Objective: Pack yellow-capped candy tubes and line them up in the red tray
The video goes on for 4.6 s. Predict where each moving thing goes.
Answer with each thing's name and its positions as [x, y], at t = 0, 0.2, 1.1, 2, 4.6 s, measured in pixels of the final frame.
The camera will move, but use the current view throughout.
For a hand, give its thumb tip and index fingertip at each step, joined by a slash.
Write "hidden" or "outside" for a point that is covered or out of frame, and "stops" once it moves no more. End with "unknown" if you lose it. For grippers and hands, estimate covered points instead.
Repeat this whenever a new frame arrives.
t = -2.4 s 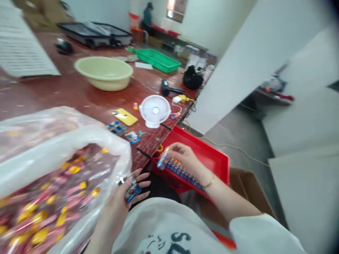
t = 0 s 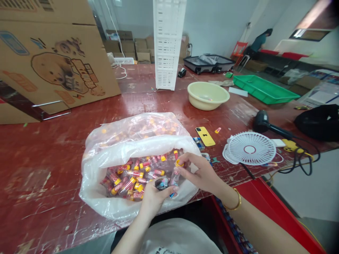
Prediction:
stack of blue label sleeves: [166, 186] [166, 186] [175, 186] [182, 196] hidden
yellow-capped candy tube: [176, 171] [174, 175] [185, 181] [232, 200] [279, 217]
left hand: [179, 188]/[173, 190] [177, 182]/[176, 184] [187, 186]/[185, 184] [192, 193]/[188, 184] unknown
right hand: [178, 167]/[179, 166] [176, 170]/[177, 169] [177, 198]/[183, 176] [234, 190]/[237, 193] [268, 213]/[292, 212]

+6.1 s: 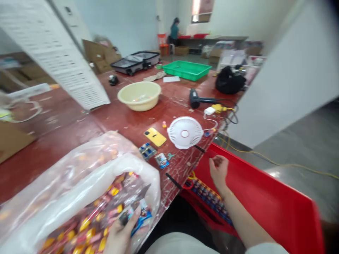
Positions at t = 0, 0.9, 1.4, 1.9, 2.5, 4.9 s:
stack of blue label sleeves: [136, 217] [97, 247] [106, 240] [107, 238] [102, 245] hidden
yellow-capped candy tube: hidden [103, 207] [93, 219] [112, 226] [117, 225] hidden
left hand: [139, 211]/[141, 207] [108, 236]/[106, 246] [116, 232]/[113, 228] [105, 222]/[118, 211] [111, 234]/[121, 221] unknown
right hand: [208, 160]/[212, 158] [104, 207]/[106, 196] [101, 216]/[91, 213] outside/[105, 219] [121, 244]/[115, 219] unknown

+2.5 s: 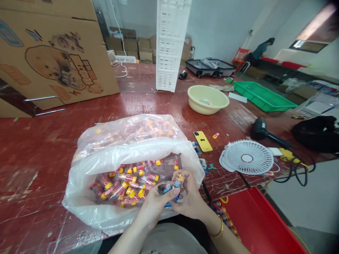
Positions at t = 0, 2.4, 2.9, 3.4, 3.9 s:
stack of blue label sleeves: [167, 190] hidden hidden [158, 190] [166, 188]
yellow-capped candy tube: hidden hidden hidden [168, 166] [184, 166]

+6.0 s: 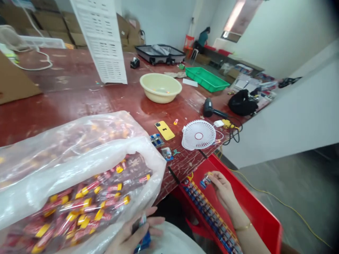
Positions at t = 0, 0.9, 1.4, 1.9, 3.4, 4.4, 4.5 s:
stack of blue label sleeves: [141, 235] [143, 224] [118, 210] [114, 210] [135, 217] [135, 215] [132, 218]
yellow-capped candy tube: hidden hidden hidden [120, 179] [163, 180] [195, 176] [196, 176]
left hand: [150, 217]/[155, 208] [149, 212]/[152, 210] [122, 198]/[130, 199] [128, 206]/[122, 202] [137, 197]/[145, 192] [144, 204]/[146, 202] [140, 208]/[143, 204]

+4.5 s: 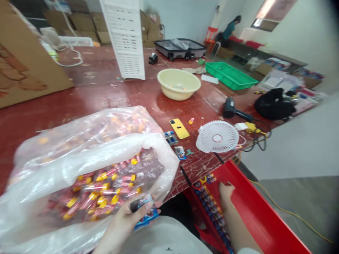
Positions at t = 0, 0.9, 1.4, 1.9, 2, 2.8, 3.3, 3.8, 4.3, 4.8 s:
stack of blue label sleeves: [144, 211] [120, 207] [131, 203] [131, 204] [131, 204] [131, 209] [128, 212] [129, 209] [127, 208] [132, 206]
yellow-capped candy tube: hidden [141, 172] [134, 182] [135, 187] [137, 184] [145, 189] [145, 186] [147, 179] [147, 172] [142, 182]
left hand: [153, 203]/[154, 199] [132, 199]/[133, 195] [142, 197]/[142, 199] [145, 198]/[143, 198] [142, 195]/[144, 196] [142, 197]/[144, 201] [135, 193]/[142, 199] [137, 196]/[140, 200] [139, 200]/[139, 202] [143, 196]/[145, 192]
right hand: [222, 176]/[225, 176] [145, 170]/[148, 160] [135, 182]/[140, 178] [137, 191]/[137, 191] [139, 183]/[143, 181] [135, 194]/[144, 192] [136, 192]/[143, 192] [139, 181]/[144, 178] [149, 165]/[150, 160] [142, 170]/[149, 170]

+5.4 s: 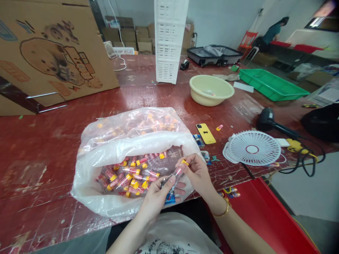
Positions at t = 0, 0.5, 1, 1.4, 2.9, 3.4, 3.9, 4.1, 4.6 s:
stack of blue label sleeves: [168, 192] [169, 192] [171, 189] [171, 188] hidden [177, 202] [156, 186] [151, 186] [163, 184]
yellow-capped candy tube: [179, 171] [178, 179] [181, 179] [181, 180] hidden [238, 198] [238, 198] [238, 198] hidden
yellow-capped candy tube: hidden hidden hidden hidden hidden hidden hidden [169, 158] [175, 161]
left hand: [175, 177]/[179, 177] [178, 179]/[178, 180] [182, 180]/[183, 178] [183, 181]/[182, 178] unknown
right hand: [182, 165]/[188, 165] [182, 165]/[182, 169] [175, 195]/[179, 172] [176, 196]/[181, 173] unknown

